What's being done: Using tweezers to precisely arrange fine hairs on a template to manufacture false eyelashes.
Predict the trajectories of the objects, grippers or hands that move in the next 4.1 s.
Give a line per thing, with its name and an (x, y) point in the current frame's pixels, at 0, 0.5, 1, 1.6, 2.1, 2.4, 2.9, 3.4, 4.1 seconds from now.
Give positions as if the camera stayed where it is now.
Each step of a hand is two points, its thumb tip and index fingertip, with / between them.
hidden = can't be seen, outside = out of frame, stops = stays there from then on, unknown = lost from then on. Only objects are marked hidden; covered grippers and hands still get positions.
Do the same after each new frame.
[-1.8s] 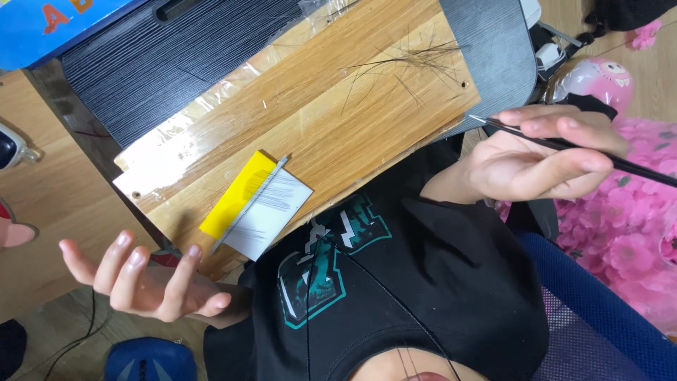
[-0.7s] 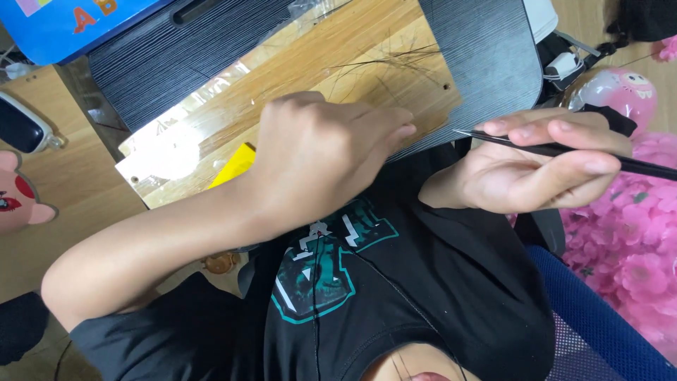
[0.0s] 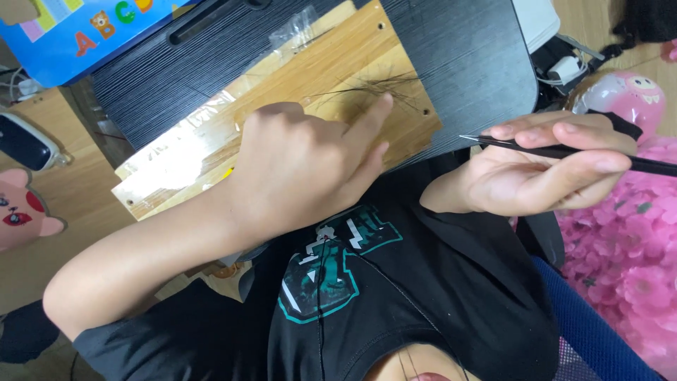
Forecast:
black tweezers: (577, 155) (553, 150) (537, 176) (525, 171) (419, 173) (333, 163) (267, 127) (303, 164) (232, 268)
left hand: (378, 142)/(380, 103) (310, 150)/(324, 150) (399, 157)/(377, 131) (324, 155)/(327, 138) (147, 315)/(160, 304) (191, 319)/(178, 312) (202, 301)/(189, 293) (177, 313)/(181, 287) (180, 307)/(193, 266)
right hand: (620, 170)/(553, 136) (597, 161)/(544, 131) (583, 202)/(539, 158) (555, 176)/(525, 140) (399, 148)/(390, 128) (273, 141)/(283, 128) (212, 125)/(244, 127) (269, 152)/(288, 151) (217, 261)/(226, 246)

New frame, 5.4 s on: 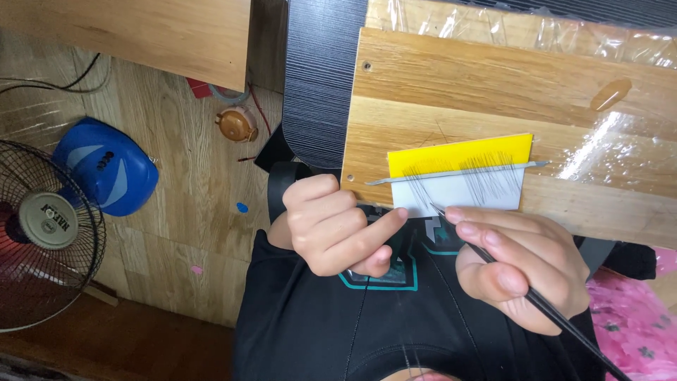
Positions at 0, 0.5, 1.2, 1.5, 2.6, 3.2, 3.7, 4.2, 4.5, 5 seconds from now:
black tweezers: (530, 293) (537, 295) (538, 293) (537, 292) outside outside outside outside outside outside
left hand: (384, 254)/(403, 211) (392, 252)/(407, 208) (407, 246)/(419, 193) (418, 236)/(425, 184) (409, 235)/(411, 196) (393, 236)/(386, 194) (412, 256)/(408, 218) (406, 252)/(412, 217) (401, 242)/(406, 212) (400, 244)/(402, 208)
right hand: (513, 268)/(497, 241) (518, 273)/(502, 243) (514, 256)/(499, 235) (515, 256)/(500, 234) outside outside outside outside outside outside

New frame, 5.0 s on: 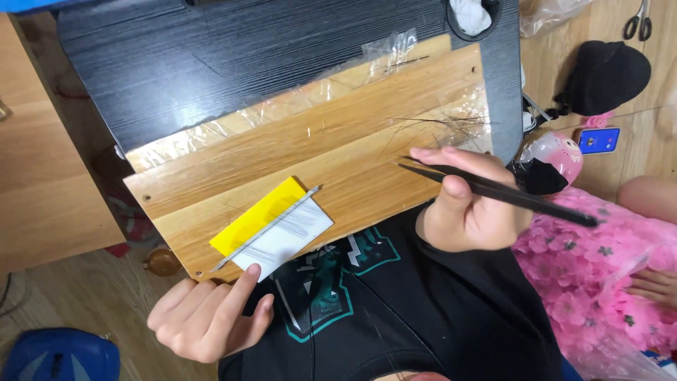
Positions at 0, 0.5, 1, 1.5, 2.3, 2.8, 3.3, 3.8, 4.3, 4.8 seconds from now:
black tweezers: (495, 192) (464, 192) (452, 188) (475, 216) (413, 170) (422, 243) (375, 266) (381, 259) (369, 277) (358, 284)
left hand: (266, 297)/(250, 268) (250, 287)/(257, 266) (275, 300)/(265, 264) (273, 300)/(263, 264) (257, 295)/(247, 263) (245, 333)/(242, 288) (211, 334)/(207, 290) (218, 322)/(222, 277) (217, 319)/(223, 274) (223, 317)/(229, 270)
right hand: (457, 178)/(449, 153) (423, 166)/(426, 145) (424, 151)/(422, 145) (449, 175)/(435, 164) (369, 152)/(363, 148) (380, 220)/(375, 204) (335, 239)/(326, 233) (323, 233)/(325, 235) (325, 243)/(317, 240) (318, 249)/(313, 248)

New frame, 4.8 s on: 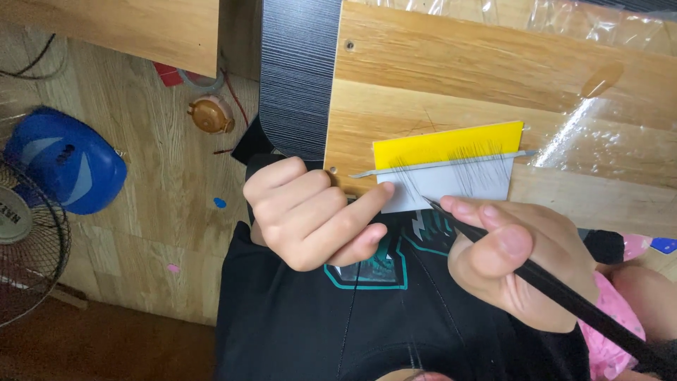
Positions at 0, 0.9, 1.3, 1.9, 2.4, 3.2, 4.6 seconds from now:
black tweezers: (550, 287) (540, 285) (540, 283) (541, 281) (585, 338) outside outside
left hand: (377, 234)/(387, 181) (385, 236)/(392, 181) (389, 235)/(393, 179) (398, 224)/(408, 167) (397, 255)/(415, 192) (397, 233)/(380, 217) (365, 250)/(320, 283)
right hand: (507, 218)/(492, 211) (496, 220)/(486, 217) (498, 217)/(487, 216) (502, 214)/(481, 212) (615, 380)/(577, 305) outside outside

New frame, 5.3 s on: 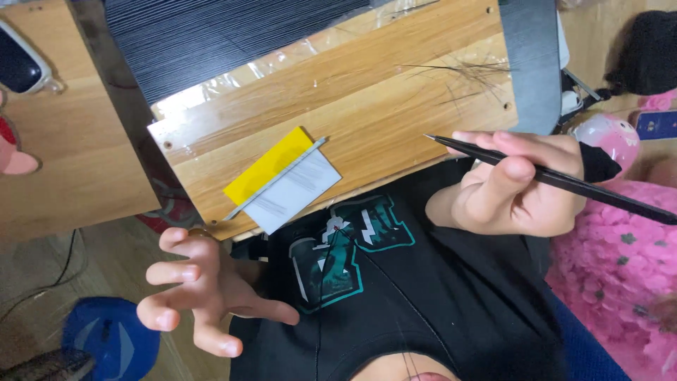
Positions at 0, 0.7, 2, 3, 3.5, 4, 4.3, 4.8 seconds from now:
black tweezers: (550, 178) (390, 84) (348, 206) (341, 208) (345, 211) (346, 211) (354, 215) (376, 208)
left hand: (303, 314)/(236, 345) (233, 272)/(230, 307) (208, 266)/(252, 235) (206, 257)/(254, 225) (197, 240)/(239, 202) (204, 231)/(235, 184) (201, 234)/(232, 193) (222, 253)/(235, 205)
right hand: (523, 156)/(503, 135) (326, 62)/(348, 60) (311, 192)/(305, 178) (305, 195)/(299, 183) (307, 197)/(299, 186) (310, 205)/(303, 189) (333, 219)/(326, 196) (394, 220)/(379, 186)

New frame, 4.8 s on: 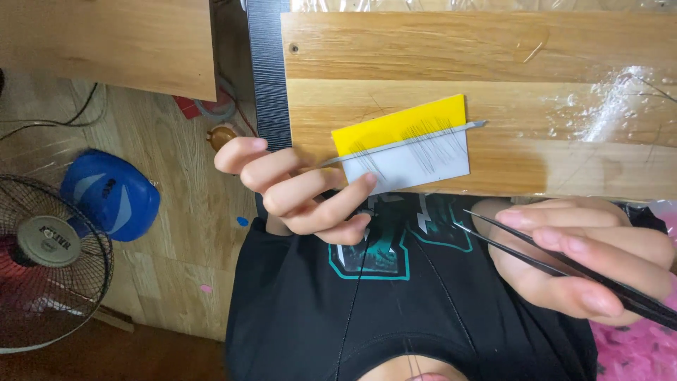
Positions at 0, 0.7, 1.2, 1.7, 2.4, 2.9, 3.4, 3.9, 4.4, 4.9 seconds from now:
black tweezers: (577, 273) outside (671, 303) outside outside outside outside outside outside (492, 279)
left hand: (344, 226)/(371, 175) (334, 254)/(326, 214) (325, 260)/(317, 229) (317, 286)/(324, 257) (318, 290)/(336, 280) (321, 287)/(343, 280) (330, 298)/(350, 273) (325, 288)/(354, 268) (320, 275)/(347, 246) (305, 237)/(344, 205)
right hand: (619, 312)/(582, 244) outside (663, 249)/(654, 234) outside/(656, 231) outside/(663, 240) outside/(668, 250) outside/(642, 132) outside/(654, 123) outside/(659, 191) (460, 240)/(452, 219)

